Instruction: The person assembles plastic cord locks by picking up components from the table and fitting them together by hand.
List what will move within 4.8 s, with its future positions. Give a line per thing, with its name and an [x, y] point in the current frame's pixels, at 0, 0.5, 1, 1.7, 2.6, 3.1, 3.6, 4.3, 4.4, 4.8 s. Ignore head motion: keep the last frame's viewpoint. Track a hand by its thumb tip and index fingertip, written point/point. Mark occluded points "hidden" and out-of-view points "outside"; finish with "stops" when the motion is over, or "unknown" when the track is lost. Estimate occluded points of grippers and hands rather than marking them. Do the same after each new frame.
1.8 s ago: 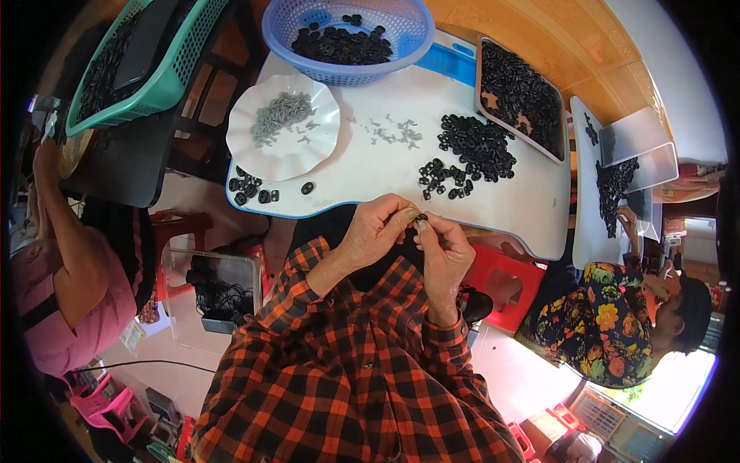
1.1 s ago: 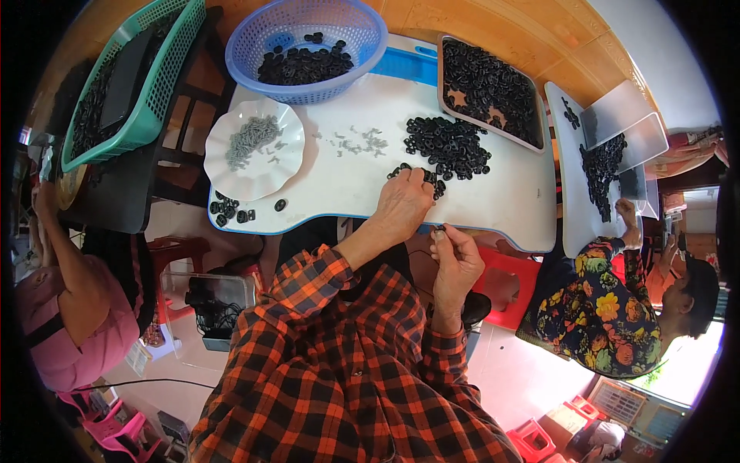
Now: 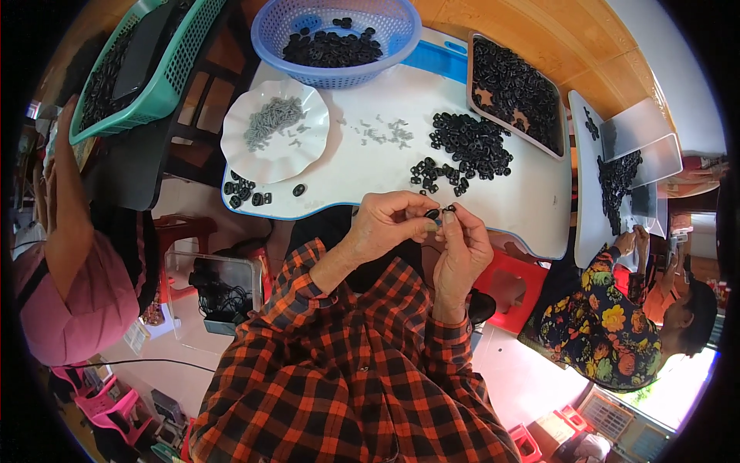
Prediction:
black cord lock plunger: [449, 210] [437, 210] [434, 210] [425, 210] stops
black oval cord lock housing: [431, 214] [418, 211] [411, 207] [409, 212] [407, 207] [406, 206] [401, 211] [405, 206] stops
left hand: [429, 222]/[435, 207] [411, 218]/[424, 200] [408, 217]/[415, 198] [407, 216]/[412, 205] [404, 217]/[415, 195] [404, 215]/[414, 194] [397, 202]/[410, 199] [400, 207]/[412, 198] [399, 204]/[411, 198] [391, 199]/[405, 193]
right hand: [451, 217]/[456, 206] [440, 217]/[443, 206] [435, 217]/[439, 207] [425, 220]/[429, 210] stops

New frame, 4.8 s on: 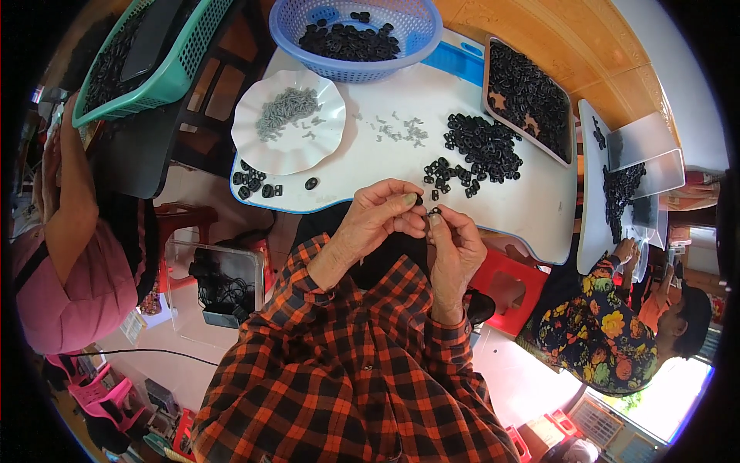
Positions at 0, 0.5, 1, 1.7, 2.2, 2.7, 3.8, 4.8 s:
black oval cord lock housing: [417, 200] [418, 206] [421, 209] [421, 215] [420, 213] [416, 212] stops
left hand: [407, 197]/[420, 192] [415, 213]/[421, 199] [418, 219]/[425, 197] [417, 223]/[424, 205] [418, 224]/[425, 204] [417, 221]/[420, 205] stops

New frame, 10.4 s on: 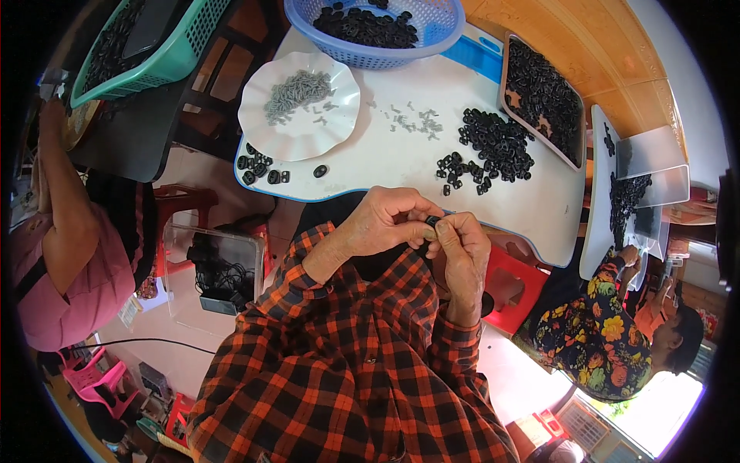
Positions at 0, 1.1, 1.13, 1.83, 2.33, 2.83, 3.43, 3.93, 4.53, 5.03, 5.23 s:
black oval cord lock housing: [432, 221] [432, 220] [432, 220] [436, 227] [435, 224] [432, 226] [429, 227] [426, 227] [424, 234] [429, 246] [431, 236]
left hand: [432, 231]/[440, 217] [431, 230]/[441, 214] [431, 230]/[440, 215] [435, 241]/[442, 225] [433, 236]/[440, 217] [431, 238]/[438, 221] [431, 239]/[436, 220] [425, 241]/[433, 222] [424, 246]/[431, 228] [429, 263]/[438, 239] [433, 253]/[440, 233]
right hand: [443, 222]/[439, 228] [444, 222]/[439, 228] [444, 223]/[440, 228] [445, 233]/[443, 237] [446, 225]/[440, 230] [446, 228]/[443, 234] [442, 229]/[441, 236] [438, 228]/[436, 236] [435, 234]/[435, 238] [436, 244]/[441, 250] [441, 235]/[441, 243]

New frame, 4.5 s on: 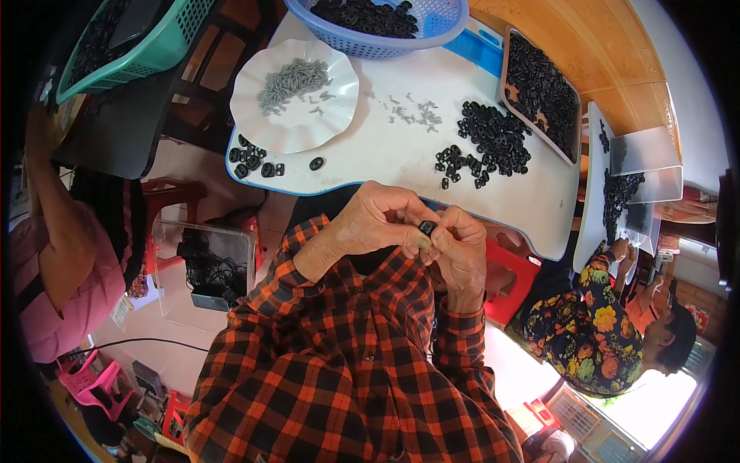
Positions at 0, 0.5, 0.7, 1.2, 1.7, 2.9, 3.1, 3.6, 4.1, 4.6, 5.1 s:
black oval cord lock housing: hidden hidden hidden hidden hidden hidden [459, 159] [451, 187] [417, 218] [394, 167] [385, 153]
left hand: [427, 240]/[434, 222] [432, 259]/[441, 234] [436, 248]/[443, 228] [428, 227]/[436, 211] [386, 47]/[377, 29] [372, 209]/[373, 200] [374, 212]/[376, 202] [390, 221]/[390, 211] [413, 219]/[419, 210] [391, 176]/[390, 167] [382, 165]/[380, 153]
right hand: [438, 228]/[437, 233] [440, 239]/[443, 245] [445, 230]/[444, 238] [442, 217]/[434, 223] [418, 224]/[417, 228] [468, 162]/[470, 153] [459, 162]/[461, 154] [460, 187]/[456, 177] [426, 216]/[423, 207] [445, 191]/[449, 186] [442, 188]/[444, 185]

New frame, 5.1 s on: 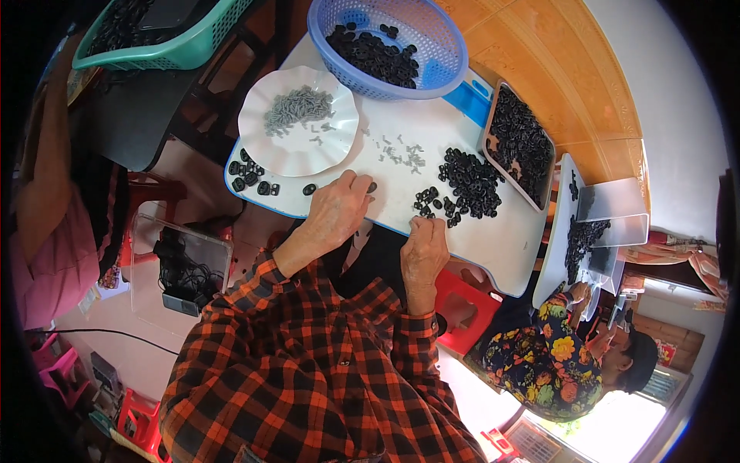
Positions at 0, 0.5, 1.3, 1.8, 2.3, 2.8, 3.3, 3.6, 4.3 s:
black cord lock plunger: [418, 219] [418, 219] [418, 219] [402, 231] [399, 231] stops
left hand: [367, 198]/[367, 187] [396, 246]/[406, 234] [391, 236]/[392, 237] [385, 224]/[391, 232] stops
right hand: [417, 223]/[419, 222] [408, 241]/[407, 242] [414, 233]/[421, 223] [403, 237]/[407, 230] [404, 237]/[404, 228] stops

